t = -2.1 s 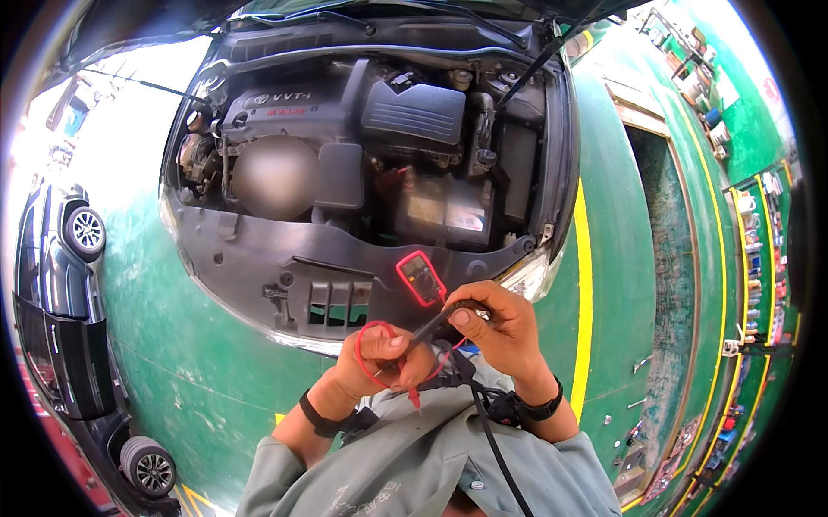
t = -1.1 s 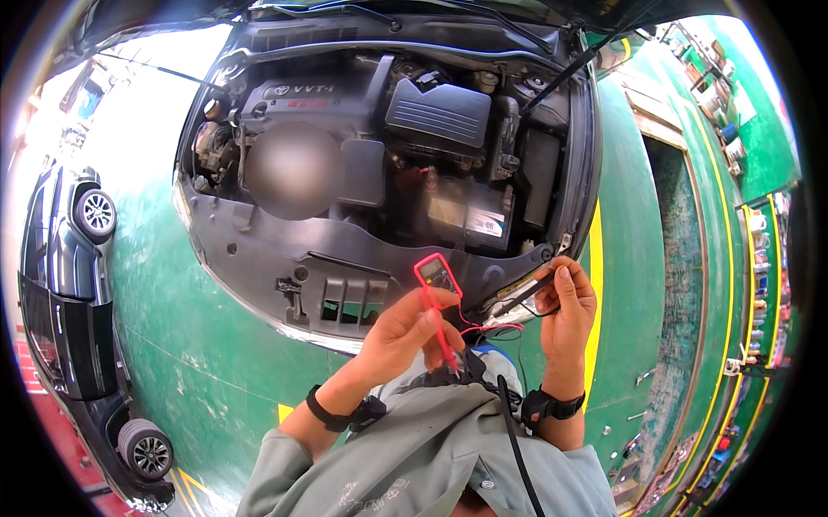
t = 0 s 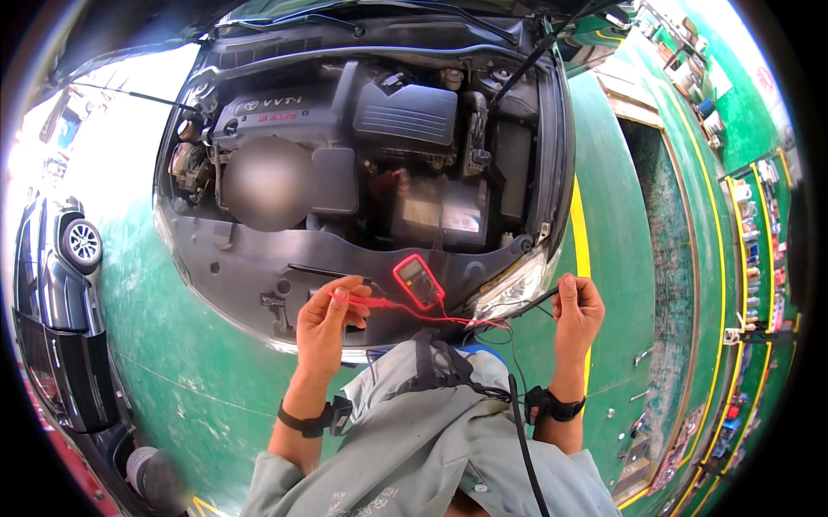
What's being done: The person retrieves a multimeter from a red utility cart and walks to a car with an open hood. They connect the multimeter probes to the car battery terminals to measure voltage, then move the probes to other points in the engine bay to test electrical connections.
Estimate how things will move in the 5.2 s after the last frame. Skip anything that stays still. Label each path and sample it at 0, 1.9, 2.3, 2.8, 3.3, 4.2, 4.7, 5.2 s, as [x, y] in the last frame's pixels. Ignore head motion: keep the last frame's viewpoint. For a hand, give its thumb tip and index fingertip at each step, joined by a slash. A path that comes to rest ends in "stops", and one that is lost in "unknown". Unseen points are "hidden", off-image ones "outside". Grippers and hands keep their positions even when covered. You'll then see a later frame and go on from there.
red test probe: [367, 301] [367, 299] [368, 299] [371, 297] [372, 296] [362, 281] [383, 197] [393, 189]
black test probe: [536, 302] [541, 264] [540, 263] [540, 288] [539, 300] [534, 281] [512, 234] [500, 207]
left hand: [340, 290]/[359, 280] [365, 307]/[370, 296] [366, 307]/[371, 297] [366, 307]/[372, 298] [368, 305]/[374, 296] [355, 280]/[360, 273] [374, 198]/[379, 191] [388, 186]/[390, 183]
right hand: [567, 276]/[559, 286] [551, 301]/[551, 268] [544, 293]/[550, 268] [553, 285]/[550, 277] [571, 281]/[544, 287] [554, 273]/[542, 272] [523, 238]/[520, 230] [509, 213]/[510, 205]

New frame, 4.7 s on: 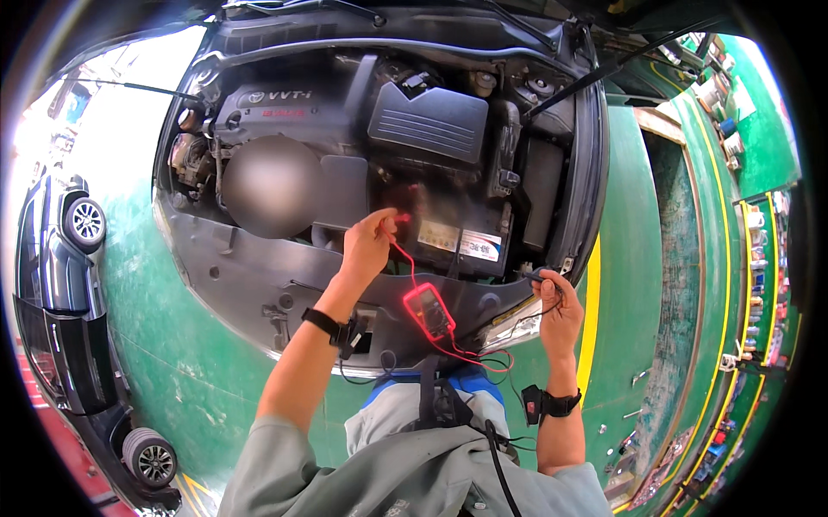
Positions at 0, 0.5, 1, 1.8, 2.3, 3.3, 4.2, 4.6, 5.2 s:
red test probe: [396, 220] [407, 207] stops
black test probe: [534, 277] [524, 239] [518, 229] [517, 225] stops
left hand: [386, 221]/[393, 212] [403, 203]/[404, 199] [404, 205]/[407, 199] [408, 203]/[410, 199] [399, 199]/[407, 194] stops
right hand: [546, 283]/[544, 272] [532, 247]/[534, 238] [522, 229]/[524, 223] stops

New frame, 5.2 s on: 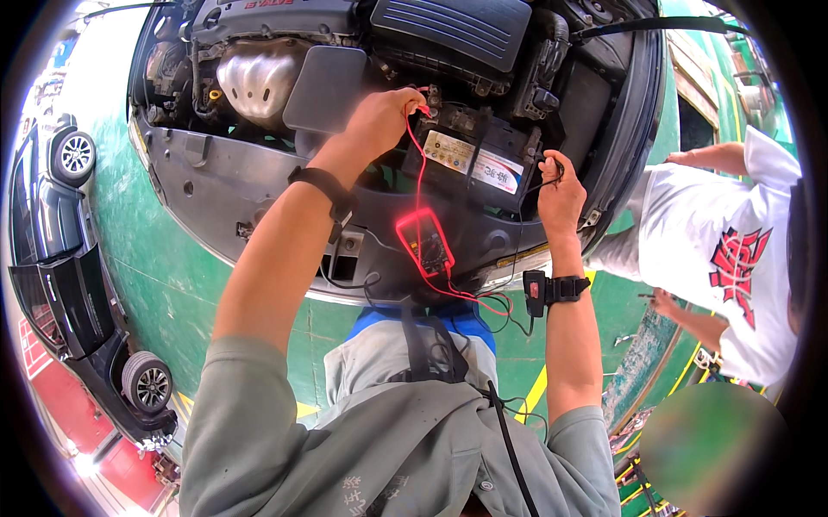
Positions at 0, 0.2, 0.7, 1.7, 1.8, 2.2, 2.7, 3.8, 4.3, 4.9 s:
left hand: [406, 105]/[419, 101] [408, 105]/[421, 101] [406, 106]/[421, 101] [404, 106]/[418, 108] [405, 106]/[419, 108] [406, 107]/[419, 108] [407, 108]/[419, 109] [407, 105]/[417, 108] [404, 123]/[424, 112] [412, 116]/[423, 113]

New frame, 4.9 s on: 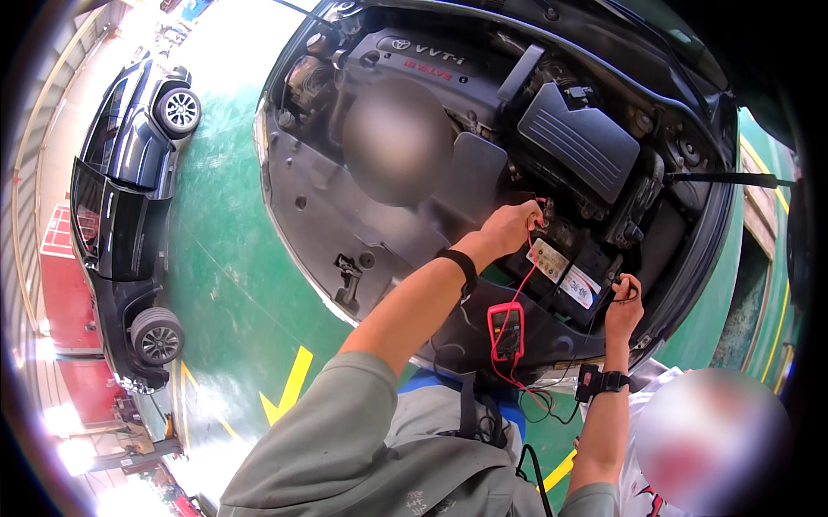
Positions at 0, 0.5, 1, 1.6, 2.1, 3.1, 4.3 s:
red digital multimeter: [506, 332] [506, 332] [506, 332] [506, 332] [430, 305] [299, 252] [311, 213]
red test probe: [537, 222] [538, 219] [533, 218] [404, 323] [324, 373] [229, 290] [305, 175]
black test probe: [617, 279] [619, 280] [615, 281] [536, 340] hidden hidden [339, 226]
left hand: [528, 220]/[537, 220] [518, 223]/[536, 217] [522, 218]/[533, 217] [393, 328]/[400, 323] [321, 379]/[328, 371] [230, 295]/[232, 286] [294, 186]/[297, 180]
right hand: [625, 279]/[624, 276] [624, 280]/[624, 277] [624, 277]/[623, 275] [526, 341]/[542, 325] [497, 342]/[528, 325] [300, 270]/[325, 251] [304, 235]/[327, 225]

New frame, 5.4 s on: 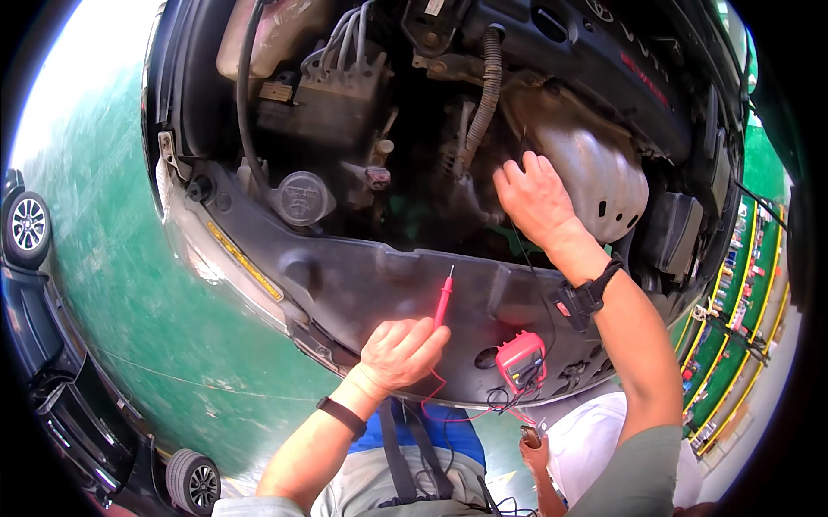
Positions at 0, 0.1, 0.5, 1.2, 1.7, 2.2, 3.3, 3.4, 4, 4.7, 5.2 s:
red test probe: [442, 304] [443, 303] [441, 304] [440, 301] [455, 215] [496, 181] [491, 179] [491, 178] [483, 175] [461, 170] [451, 168]
black test probe: [523, 150] [522, 149] [528, 151] hidden hidden hidden [653, 282] [652, 287] [669, 285] [707, 281] [702, 262]
left hand: [429, 338]/[444, 329] [430, 338]/[445, 329] [428, 337]/[443, 328] [426, 335]/[441, 327] [442, 253]/[452, 227] [494, 186]/[495, 179] [490, 180]/[489, 176] [489, 179]/[488, 175] [477, 172]/[477, 167] [456, 166]/[455, 163] [447, 165]/[445, 161]
right hand: [510, 187]/[511, 184] [511, 187]/[512, 183] [512, 182]/[513, 177] [500, 183]/[489, 169] [487, 219]/[483, 194] [462, 237]/[466, 215] [652, 295]/[655, 279] [655, 298]/[653, 282] [667, 283]/[666, 273] [711, 286]/[708, 280] [707, 266]/[702, 262]

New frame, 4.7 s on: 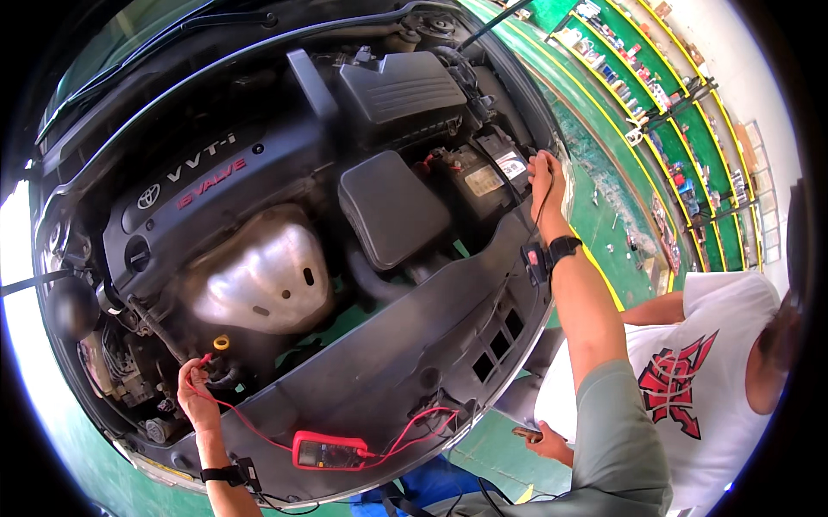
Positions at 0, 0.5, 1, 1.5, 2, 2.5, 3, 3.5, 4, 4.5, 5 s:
black test probe: [534, 156] [521, 145] hidden hidden hidden hidden hidden hidden hidden hidden hidden
right hand: [541, 155]/[539, 152] [528, 141]/[524, 142] [527, 155]/[525, 144] [546, 116]/[542, 114] [534, 121]/[532, 120] stops

